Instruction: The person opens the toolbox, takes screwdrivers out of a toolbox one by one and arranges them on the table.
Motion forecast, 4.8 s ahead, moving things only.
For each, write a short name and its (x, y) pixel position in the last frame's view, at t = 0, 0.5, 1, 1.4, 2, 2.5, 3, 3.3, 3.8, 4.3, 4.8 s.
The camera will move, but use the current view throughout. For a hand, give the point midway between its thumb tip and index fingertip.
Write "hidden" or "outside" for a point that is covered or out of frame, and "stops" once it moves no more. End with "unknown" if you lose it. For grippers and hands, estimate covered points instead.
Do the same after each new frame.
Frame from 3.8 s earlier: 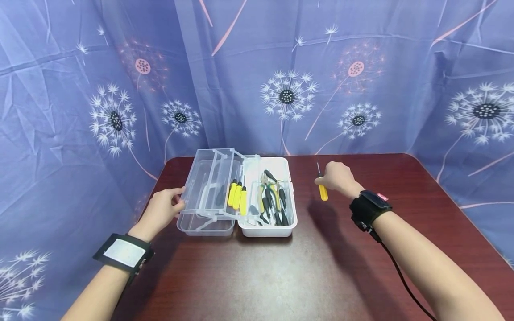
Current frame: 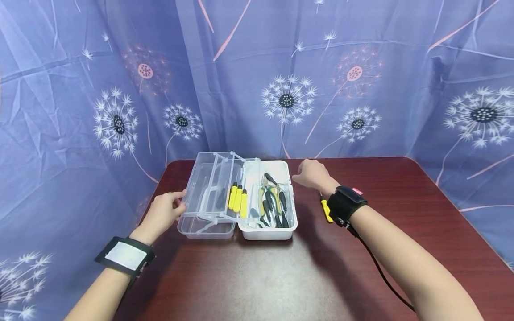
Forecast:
yellow-handled screwdriver: (243, 201) (243, 201) (243, 201) (243, 201) (243, 201) (245, 201) (248, 201) (248, 202) (247, 200) (249, 195) (257, 191)
right hand: (304, 179) (278, 177) (259, 181) (250, 190) (249, 197) (249, 197) (249, 196) (249, 195) (249, 195) (250, 191) (260, 186)

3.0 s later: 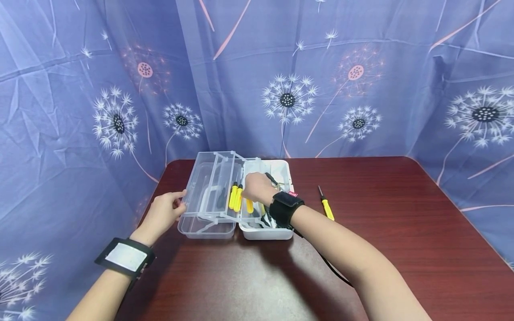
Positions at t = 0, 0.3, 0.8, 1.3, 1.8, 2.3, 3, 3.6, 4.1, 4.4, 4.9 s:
yellow-handled screwdriver: (248, 201) (249, 201) (248, 199) (250, 195) (257, 190) (272, 188) (299, 186) (316, 185) (323, 185) (327, 186) (334, 187)
right hand: (250, 196) (249, 195) (250, 195) (251, 190) (260, 186) (274, 184) (304, 182) (321, 182) (329, 183) (332, 183) (338, 185)

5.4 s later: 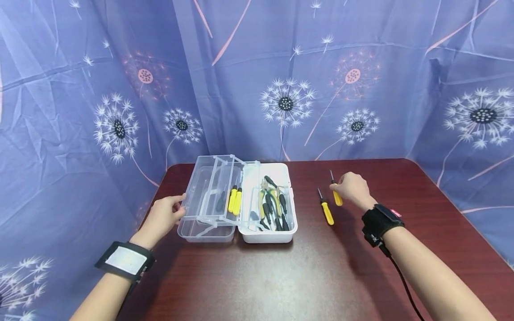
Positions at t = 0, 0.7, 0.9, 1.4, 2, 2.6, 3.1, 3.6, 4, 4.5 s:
yellow-handled screwdriver: (337, 193) (337, 204) (336, 206) (336, 208) (337, 209) (337, 208) (330, 204) stops
right hand: (340, 191) (340, 202) (340, 204) (340, 207) (341, 208) (342, 208) (343, 202) (331, 194) (315, 188) (298, 184)

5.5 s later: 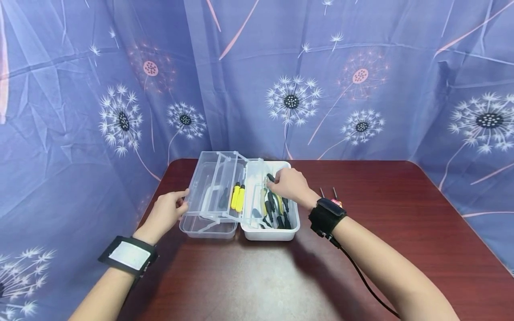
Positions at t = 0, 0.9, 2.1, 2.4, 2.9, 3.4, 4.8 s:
right hand: (278, 186) (263, 190) (252, 190) (249, 191) stops

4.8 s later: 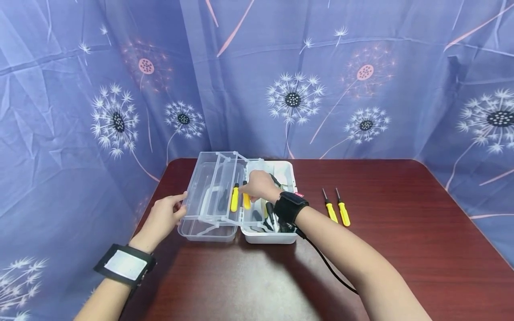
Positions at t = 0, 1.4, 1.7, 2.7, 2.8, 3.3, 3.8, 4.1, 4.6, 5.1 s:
yellow-handled screwdriver: (247, 196) (256, 190) (264, 189) (292, 188) (295, 188) (310, 187) (325, 188) (333, 189) (344, 191) (353, 193)
right hand: (247, 194) (259, 189) (268, 187) (295, 186) (299, 185) (315, 185) (330, 186) (338, 187) (350, 189) (358, 193)

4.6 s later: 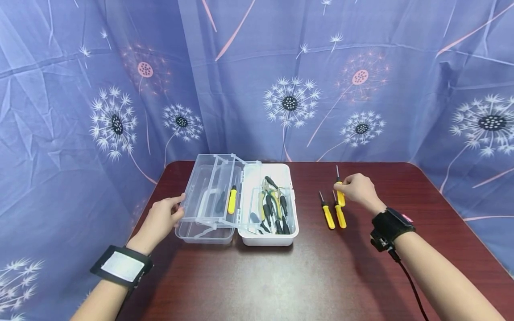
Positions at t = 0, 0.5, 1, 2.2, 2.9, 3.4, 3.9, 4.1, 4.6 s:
yellow-handled screwdriver: (340, 193) (349, 195) (351, 204) (351, 215) stops
right hand: (346, 191) (354, 195) (355, 203) (354, 214) (353, 214) (354, 210) (350, 199) (347, 198) (336, 196)

